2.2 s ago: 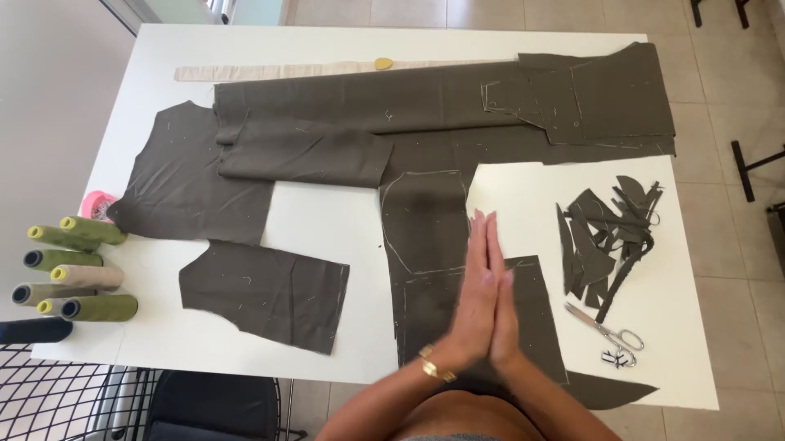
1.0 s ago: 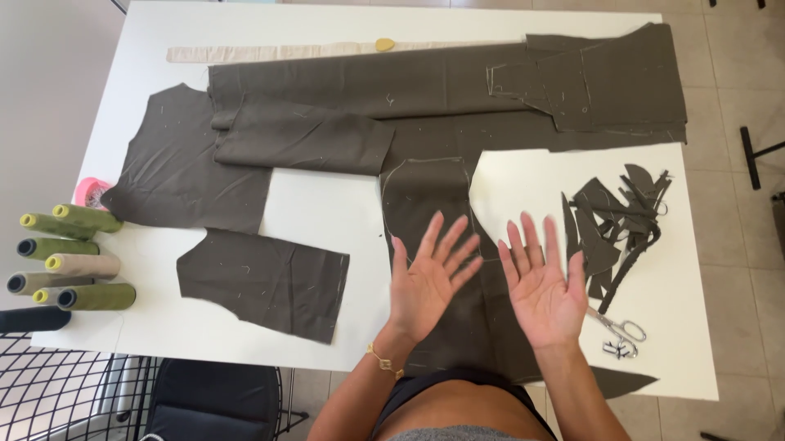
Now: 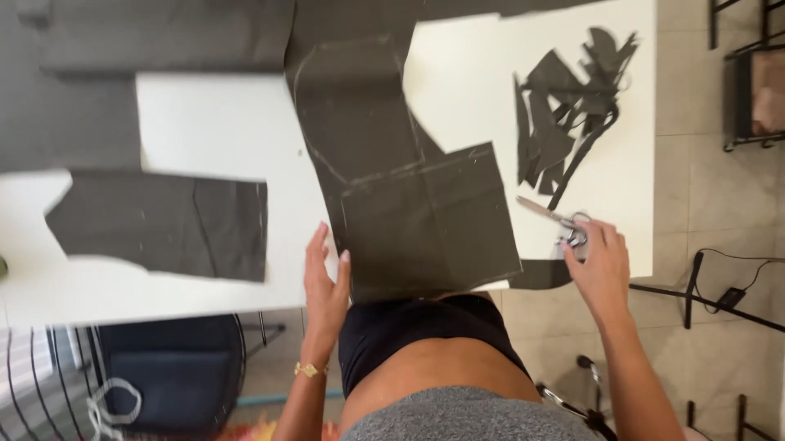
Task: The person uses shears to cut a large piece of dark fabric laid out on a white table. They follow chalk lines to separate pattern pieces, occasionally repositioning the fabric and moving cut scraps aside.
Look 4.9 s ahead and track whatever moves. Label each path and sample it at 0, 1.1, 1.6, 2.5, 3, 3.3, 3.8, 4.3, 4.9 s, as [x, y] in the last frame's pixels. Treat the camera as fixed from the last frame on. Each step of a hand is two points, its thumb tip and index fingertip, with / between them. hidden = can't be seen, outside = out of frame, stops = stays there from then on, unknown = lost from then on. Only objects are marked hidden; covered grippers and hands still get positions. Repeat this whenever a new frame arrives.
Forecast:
metal fabric shears: [564, 223] [570, 232] [516, 337] [504, 306] [505, 304] [495, 303] [484, 304] [469, 305] [452, 310]
rectangular dark fabric piece: [429, 227] [429, 227] [428, 229] [425, 219] [426, 216] [425, 214] [420, 216] [416, 219] [415, 220]
left hand: [346, 255]/[324, 224] [413, 305]/[412, 301] [447, 293]/[453, 292] [456, 293]/[457, 291] [455, 292]/[456, 289] [457, 290]/[459, 288] [457, 290]/[458, 287] [453, 288]/[453, 285] [452, 295]/[451, 291]
right hand: [561, 248]/[576, 225] [575, 231]/[574, 220] [539, 347]/[510, 324] [512, 316]/[507, 305] [517, 315]/[517, 309] [507, 312]/[509, 305] [499, 313]/[509, 305] [487, 307]/[496, 297] [473, 308]/[483, 297]

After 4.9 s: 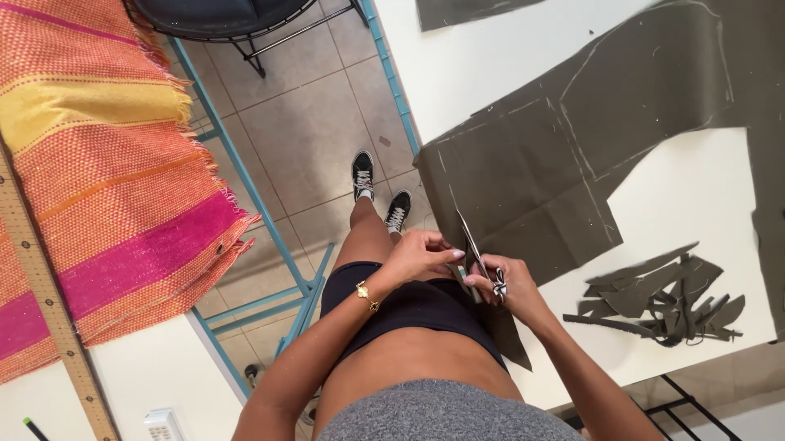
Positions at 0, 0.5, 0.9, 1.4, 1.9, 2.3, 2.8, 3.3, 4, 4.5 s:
metal fabric shears: [482, 263] [479, 249] [475, 238] [473, 227] [472, 213] [468, 205] [465, 198] [497, 215] [584, 376] [538, 334]
rectangular dark fabric piece: [525, 190] [525, 193] [525, 194] [527, 191] [527, 193] [526, 193] [528, 195] [542, 210] stops
triangular dark fabric offcut: hidden hidden hidden hidden hidden hidden hidden [459, 239] [656, 316] [656, 316]
left hand: [458, 254]/[455, 251] [455, 257]/[453, 253] [458, 261]/[457, 257] [456, 264]/[455, 261] [458, 265]/[457, 264] [457, 269]/[455, 266] [456, 271]/[455, 267] [475, 297]/[470, 294] [458, 163]/[469, 139] [468, 134]/[468, 129]
right hand: [462, 281]/[476, 286] [461, 267]/[474, 273] [458, 257]/[472, 262] [456, 246]/[471, 252] [454, 235]/[470, 241] [450, 224]/[466, 230] [447, 216]/[465, 219] [467, 234]/[486, 226] [583, 356]/[591, 353] [519, 317]/[542, 324]

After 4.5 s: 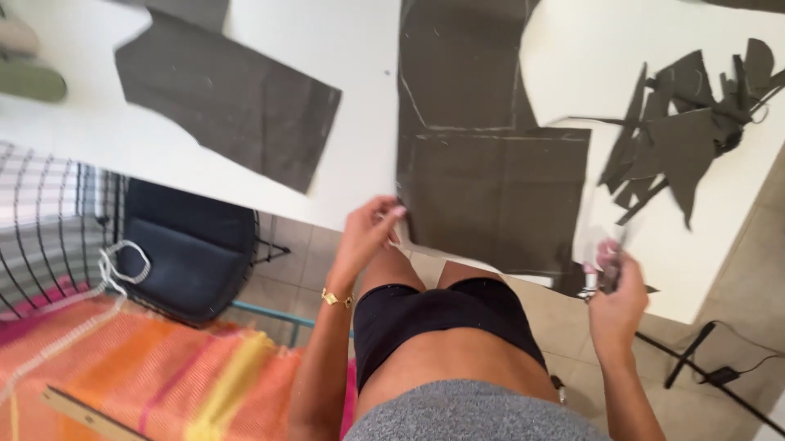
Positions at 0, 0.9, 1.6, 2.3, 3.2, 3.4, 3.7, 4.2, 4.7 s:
metal fabric shears: [610, 263] [404, 289] [386, 278] [388, 271] [393, 257] [396, 252] [398, 249] [401, 232] [404, 226]
rectangular dark fabric piece: [493, 202] [502, 186] [503, 195] [498, 191] [493, 187] stops
left hand: [398, 210]/[398, 202] [391, 234]/[392, 234] [387, 233]/[386, 236] [384, 235]/[385, 237] [381, 233]/[383, 236] [381, 236]/[383, 237] [382, 237]/[385, 238] stops
right hand: [582, 266]/[605, 253] [387, 296]/[391, 294] [361, 282]/[369, 283] [364, 276]/[370, 276] [373, 263]/[377, 266] [377, 255]/[380, 260] [379, 251]/[382, 258] [385, 234]/[385, 246] [390, 226]/[389, 234]

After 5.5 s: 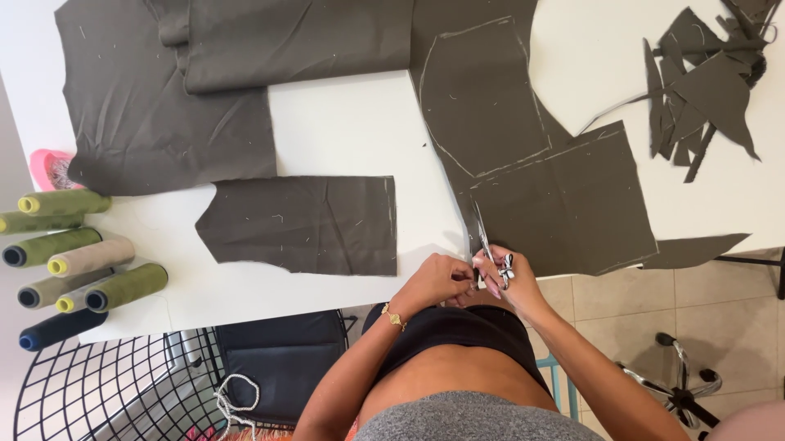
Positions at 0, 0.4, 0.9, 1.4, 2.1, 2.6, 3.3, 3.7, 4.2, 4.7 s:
metal fabric shears: [489, 252] [487, 245] [486, 238] [484, 234] [514, 267] [700, 254] [701, 120] [683, 109] [684, 105] [676, 110]
left hand: [476, 296]/[478, 289] [476, 296]/[478, 290] [474, 296]/[477, 290] [474, 297]/[475, 293] [473, 296]/[472, 299] [637, 253]/[642, 219] [639, 200]/[629, 163] [640, 198]/[624, 162] [638, 196]/[621, 160] [638, 194]/[617, 158]
right hand: [476, 256]/[478, 267] [475, 252]/[476, 261] [472, 247]/[474, 254] [469, 242]/[473, 249] [494, 280]/[501, 275] [677, 281]/[677, 252] [712, 150]/[705, 135] [705, 138]/[694, 122] [702, 131]/[699, 122] [689, 137]/[687, 126]

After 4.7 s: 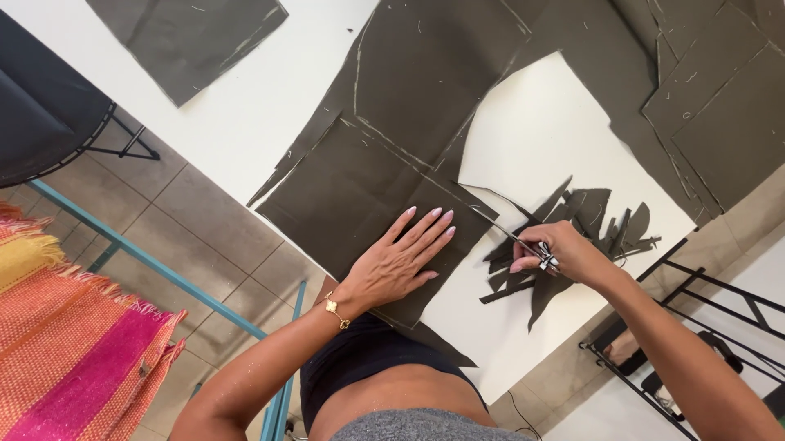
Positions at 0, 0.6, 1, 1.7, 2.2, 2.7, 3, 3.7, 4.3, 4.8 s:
metal fabric shears: [524, 245] [516, 241] [507, 235] [500, 227] [495, 219] [485, 212] [485, 212] [464, 205] [456, 196] [445, 189]
left hand: [438, 272]/[457, 230] [438, 273]/[452, 225] [437, 273]/[450, 225] [435, 274]/[447, 226] [434, 269]/[444, 221] [415, 240]/[405, 190] [414, 239]/[402, 189] stops
right hand: [509, 271]/[517, 262] [502, 267]/[508, 259] [490, 261]/[496, 248] [484, 254]/[490, 243] [482, 245]/[491, 237] [474, 239]/[487, 230] [475, 240]/[488, 233] [446, 228]/[466, 221] [441, 217]/[455, 210] [429, 215]/[447, 207]

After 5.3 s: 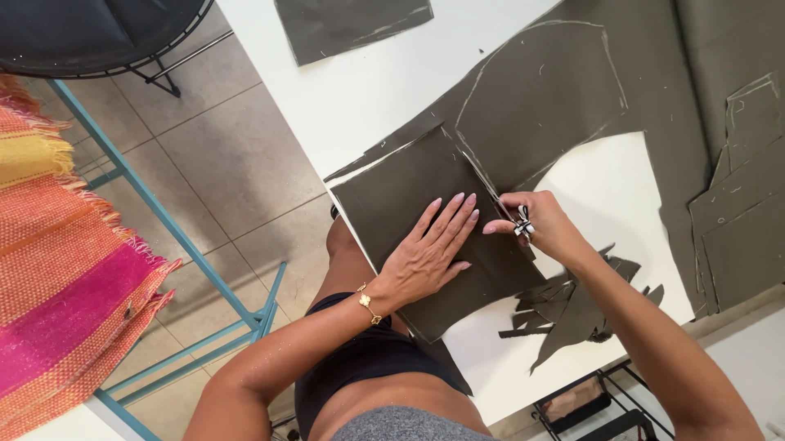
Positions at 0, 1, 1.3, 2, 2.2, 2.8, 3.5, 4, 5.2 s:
metal fabric shears: [507, 209] [494, 188] [488, 181] [498, 193] [570, 281] [472, 378] [642, 288] [528, 313] [505, 281]
rectangular dark fabric piece: [435, 232] [435, 232] [435, 232] [435, 232] [428, 234] [417, 240] [468, 248] [449, 207] [444, 202]
long pointed dark fabric scrap: [444, 364] [444, 364] [444, 364] [444, 364] [444, 364] [434, 346] [598, 248] [590, 169] [590, 169]
left hand: [471, 260]/[481, 211] [470, 259]/[474, 209] [470, 260]/[473, 210] [471, 262]/[471, 211] [472, 264]/[472, 213] [464, 263]/[471, 217] [476, 225]/[463, 207] [446, 217]/[474, 185] [484, 262]/[511, 253]
right hand: [485, 229]/[508, 230] [475, 211]/[488, 209] [466, 204]/[479, 201] [477, 215]/[493, 205] [527, 276]/[545, 266] [445, 383]/[474, 378] [677, 290]/[672, 285] [495, 316]/[512, 305] [485, 273]/[484, 278]

